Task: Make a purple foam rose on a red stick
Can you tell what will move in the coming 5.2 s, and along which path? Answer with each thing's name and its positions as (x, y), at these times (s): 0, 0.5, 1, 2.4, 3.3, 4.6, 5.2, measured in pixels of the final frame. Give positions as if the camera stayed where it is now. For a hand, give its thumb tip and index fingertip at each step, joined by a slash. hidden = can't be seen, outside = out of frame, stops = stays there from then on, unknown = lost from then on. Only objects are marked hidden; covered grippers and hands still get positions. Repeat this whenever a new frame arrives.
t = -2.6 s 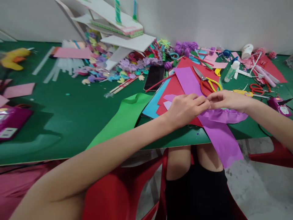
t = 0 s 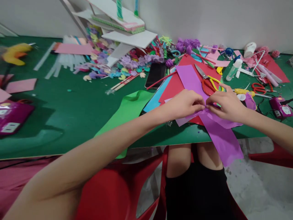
ruffled purple foam strip: (224, 120) (227, 115) (225, 116) (231, 116) (235, 120) (230, 118) (238, 122)
left hand: (203, 107)/(203, 110) (208, 101)/(205, 103) (203, 107)/(205, 105) (200, 106)/(206, 102) (204, 107)/(206, 103) (210, 105)/(211, 104) (209, 105)/(208, 105)

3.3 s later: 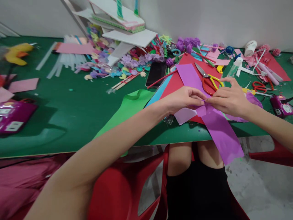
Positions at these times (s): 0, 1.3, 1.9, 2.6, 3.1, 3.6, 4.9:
ruffled purple foam strip: (236, 118) (231, 116) (238, 120) (252, 101) (233, 115) (236, 120) (233, 118)
left hand: (204, 105)/(207, 101) (211, 103)/(211, 102) (210, 103)/(208, 104) (206, 107)/(205, 111) (208, 98)/(207, 98) (209, 109)/(210, 108) (196, 108)/(196, 108)
right hand: (209, 101)/(205, 105) (211, 98)/(209, 100) (212, 102)/(210, 106) (208, 104)/(210, 108) (210, 95)/(210, 97) (210, 102)/(207, 109) (201, 111)/(196, 104)

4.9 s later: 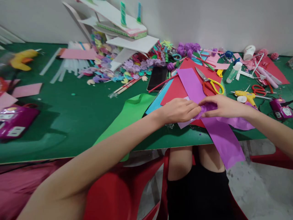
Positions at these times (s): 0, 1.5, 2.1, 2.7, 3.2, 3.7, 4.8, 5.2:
left hand: (197, 112)/(197, 112) (202, 103)/(201, 101) (207, 112)/(204, 113) (206, 111)/(204, 115) (204, 108)/(206, 113) (202, 109)/(201, 112) (201, 120)/(203, 121) (193, 109)/(194, 112)
right hand: (202, 115)/(197, 108) (206, 103)/(204, 107) (207, 108)/(208, 112) (208, 106)/(208, 113) (205, 105)/(207, 107) (206, 108)/(204, 110) (209, 119)/(204, 118) (221, 116)/(211, 111)

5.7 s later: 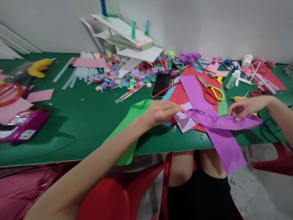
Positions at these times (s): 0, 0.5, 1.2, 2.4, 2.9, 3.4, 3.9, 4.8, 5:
ruffled purple foam strip: (223, 122) (231, 106) (215, 88) (220, 87) (221, 88) (219, 92) (218, 88) (213, 85) (213, 86)
red stick: (166, 89) (166, 89) (166, 89) (166, 89) (166, 89) (176, 72) (171, 57) (188, 66) (188, 68)
left hand: (177, 111)/(182, 112) (187, 108)/(191, 108) (194, 74)/(199, 79) (202, 69)/(202, 75) (203, 74)/(202, 79) (174, 75)/(175, 76) (175, 59)/(176, 58) (200, 65)/(199, 64) (200, 66)/(197, 71)
right hand: (236, 122)/(230, 119) (246, 94)/(244, 88) (198, 86)/(197, 86) (202, 74)/(204, 83) (203, 72)/(201, 77) (205, 75)/(205, 78) (208, 68)/(208, 70) (204, 66)/(202, 64) (205, 66)/(201, 67)

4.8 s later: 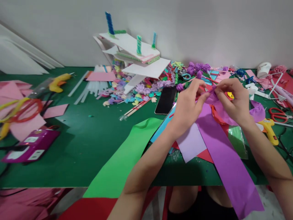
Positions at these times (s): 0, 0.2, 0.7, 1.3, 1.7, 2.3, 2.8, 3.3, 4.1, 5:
red stick: (198, 95) (197, 97) (195, 97) (192, 97) (195, 94) (205, 86) (208, 80) (204, 90) (191, 97) (192, 98)
left hand: (212, 91)/(210, 88) (213, 93)/(208, 95) (210, 94)/(209, 96) (211, 96)/(213, 92) (205, 91)/(210, 83) (206, 90)/(208, 88) (200, 85)/(200, 86) (201, 91)/(199, 95) (203, 94)/(204, 95) (211, 96)/(210, 94)
right hand: (217, 91)/(214, 88) (218, 91)/(213, 91) (219, 92)/(211, 90) (218, 93)/(211, 92) (221, 90)/(220, 84) (226, 90)/(227, 86) (229, 87)/(231, 85) (230, 84)/(234, 85) (217, 95)/(217, 95) (218, 92)/(213, 93)

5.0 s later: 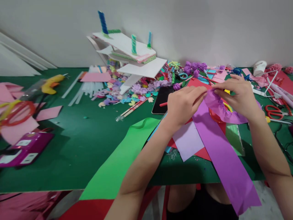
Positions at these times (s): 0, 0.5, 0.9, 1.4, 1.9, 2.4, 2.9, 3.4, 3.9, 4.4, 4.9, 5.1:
ruffled purple foam strip: (227, 114) (227, 115) (228, 117) (226, 117) (226, 114) (225, 117) (222, 118) (223, 113) (225, 112) (225, 113) (217, 99) (217, 100)
red stick: (187, 97) (187, 95) (188, 95) (183, 96) (185, 94) (177, 98) (178, 94) (179, 95) (192, 100) (193, 100) (190, 95) (191, 96)
left hand: (206, 95)/(206, 92) (201, 94)/(209, 89) (208, 99)/(212, 90) (202, 92)/(207, 89) (201, 91)/(209, 87) (199, 100)/(209, 97) (196, 97)/(204, 93) (198, 94)/(203, 88) (207, 94)/(210, 91) (212, 99)/(212, 91) (203, 89)/(202, 90) (204, 91)/(205, 93)
right hand: (214, 91)/(209, 92) (216, 90)/(213, 92) (217, 90)/(215, 85) (212, 90)/(217, 88) (216, 87)/(211, 84) (215, 98)/(211, 98) (209, 91)/(210, 94) (208, 91)/(209, 91) (211, 89)/(213, 85) (210, 90)/(211, 90) (211, 92)/(209, 94) (213, 92)/(210, 94)

